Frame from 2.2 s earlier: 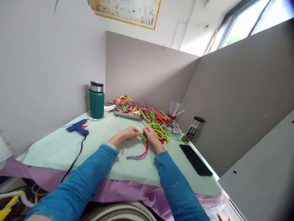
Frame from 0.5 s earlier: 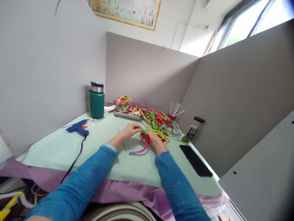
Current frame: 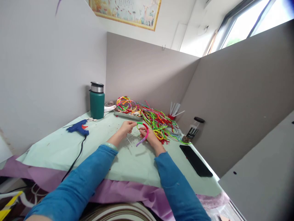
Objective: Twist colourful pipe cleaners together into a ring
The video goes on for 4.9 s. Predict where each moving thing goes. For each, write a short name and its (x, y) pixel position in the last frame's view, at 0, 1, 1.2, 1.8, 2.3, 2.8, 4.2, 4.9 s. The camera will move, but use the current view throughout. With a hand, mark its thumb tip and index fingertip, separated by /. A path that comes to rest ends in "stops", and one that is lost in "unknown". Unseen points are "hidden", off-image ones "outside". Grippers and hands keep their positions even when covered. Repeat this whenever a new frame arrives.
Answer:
multicoloured pipe cleaner ring: (146, 129) (145, 128) (144, 127) (141, 124) (141, 124) (141, 125) (146, 142) (146, 141)
left hand: (139, 123)/(137, 125) (137, 123)/(135, 125) (134, 122)/(134, 124) (136, 124)/(136, 123) (135, 123)/(135, 123) (135, 123)/(135, 123) (139, 129)/(139, 132) (140, 131)/(141, 125)
right hand: (140, 130)/(139, 130) (138, 134)/(136, 135) (145, 128)/(143, 127) (136, 134)/(138, 134) (137, 132)/(136, 133) (134, 134)/(133, 132) (148, 124)/(144, 122) (154, 122)/(153, 125)

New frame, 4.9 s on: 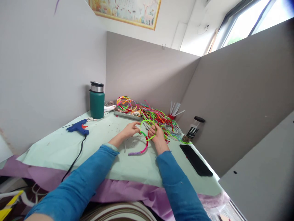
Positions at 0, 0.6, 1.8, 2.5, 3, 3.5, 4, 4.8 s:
left hand: (140, 131)/(141, 124) (139, 129)/(139, 128) (138, 129)/(139, 129) (138, 129)/(139, 129) (139, 129)/(139, 130) (139, 130)/(139, 131) (138, 130)/(139, 132) (140, 131)/(142, 130)
right hand: (155, 122)/(153, 124) (140, 131)/(139, 132) (140, 130)/(140, 130) (140, 130)/(139, 132) (140, 130)/(140, 135) (141, 131)/(140, 135) (139, 132)/(139, 136) (142, 131)/(141, 134)

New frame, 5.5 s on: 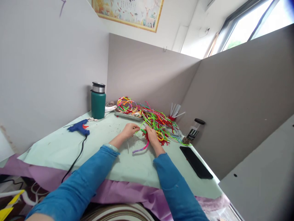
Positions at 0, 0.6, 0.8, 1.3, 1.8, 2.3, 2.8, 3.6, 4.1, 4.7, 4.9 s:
multicoloured pipe cleaner ring: (147, 139) (147, 130) (147, 130) (148, 131) (147, 131) (147, 133) (143, 128) (145, 146) (146, 145) (148, 143) (148, 143)
left hand: (140, 129)/(140, 130) (139, 126)/(138, 126) (137, 127)/(139, 126) (138, 129)/(140, 126) (140, 126)/(137, 131) (142, 129)/(137, 134) (135, 122)/(134, 127) (140, 136)/(139, 139) (143, 135)/(139, 139) (142, 133)/(139, 136) (142, 134)/(139, 137)
right hand: (147, 126)/(143, 132) (138, 134)/(138, 137) (138, 133)/(137, 136) (139, 131)/(136, 133) (141, 135)/(140, 132) (148, 127)/(149, 125) (144, 131)/(142, 129) (140, 133)/(139, 131) (149, 126)/(147, 132) (148, 125)/(147, 130) (145, 127)/(145, 131)

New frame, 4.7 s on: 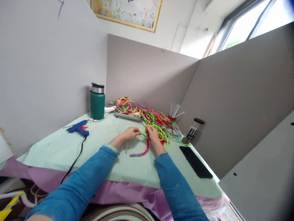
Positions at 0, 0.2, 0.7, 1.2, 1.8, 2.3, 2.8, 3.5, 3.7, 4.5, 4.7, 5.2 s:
multicoloured pipe cleaner ring: (148, 143) (148, 143) (148, 143) (148, 142) (146, 139) (141, 132) (141, 132) (142, 134) (143, 138) (146, 142) (147, 141) (146, 139)
left hand: (141, 133)/(139, 136) (141, 134)/(139, 137) (143, 134)/(141, 136) (144, 133)/(143, 133) (140, 129)/(140, 130) (138, 127)/(136, 130) (140, 128)/(139, 130) (139, 129)/(139, 131) (140, 131)/(140, 133) (142, 132)/(141, 134) (143, 132)/(142, 133) (141, 130)/(141, 130)
right hand: (147, 125)/(146, 130) (145, 127)/(144, 131) (145, 128)/(146, 132) (141, 131)/(144, 135) (145, 127)/(142, 131) (139, 132)/(138, 132) (138, 134)/(138, 134) (141, 130)/(140, 131) (143, 129)/(143, 131) (147, 126)/(146, 130) (144, 129)/(145, 134) (145, 128)/(144, 134)

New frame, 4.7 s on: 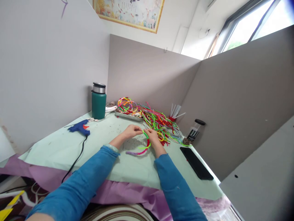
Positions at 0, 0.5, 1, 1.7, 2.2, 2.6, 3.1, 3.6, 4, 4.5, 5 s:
multicoloured pipe cleaner ring: (148, 141) (147, 139) (142, 133) (139, 131) (140, 131) (143, 134) (147, 141) (146, 140) (143, 135) (139, 130) (140, 131)
left hand: (144, 132)/(143, 133) (142, 130)/(142, 131) (136, 126)/(135, 128) (140, 126)/(138, 130) (140, 126)/(137, 130) (139, 128)/(139, 131) (142, 132)/(142, 133) (142, 131)/(142, 131) (136, 126)/(136, 127) (137, 126)/(137, 129) (138, 126)/(138, 129)
right hand: (145, 129)/(146, 134) (146, 128)/(145, 134) (143, 129)/(140, 129) (137, 133)/(138, 134) (139, 131)/(140, 133) (143, 129)/(141, 130) (144, 130)/(143, 132) unknown

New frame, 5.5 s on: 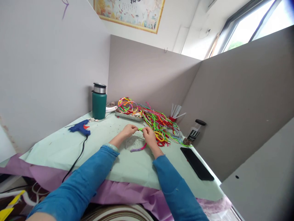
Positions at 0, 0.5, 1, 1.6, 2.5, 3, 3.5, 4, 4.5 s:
multicoloured pipe cleaner ring: (142, 134) (144, 139) (141, 137) (146, 141) (147, 143) (147, 142) (147, 140) (147, 139) (146, 142)
left hand: (138, 129)/(136, 133) (140, 130)/(137, 133) (136, 129)/(134, 133) (141, 132)/(138, 136) (144, 134)/(140, 137) (143, 132)/(142, 134) (142, 129)/(142, 131) (142, 128)/(142, 131) (143, 132)/(141, 134)
right hand: (144, 130)/(143, 132) (142, 130)/(141, 134) (138, 135)/(138, 138) (147, 128)/(147, 129) (146, 131)/(147, 132) (145, 131)/(146, 134) (145, 130)/(145, 134) (146, 128)/(147, 132) (146, 128)/(147, 133)

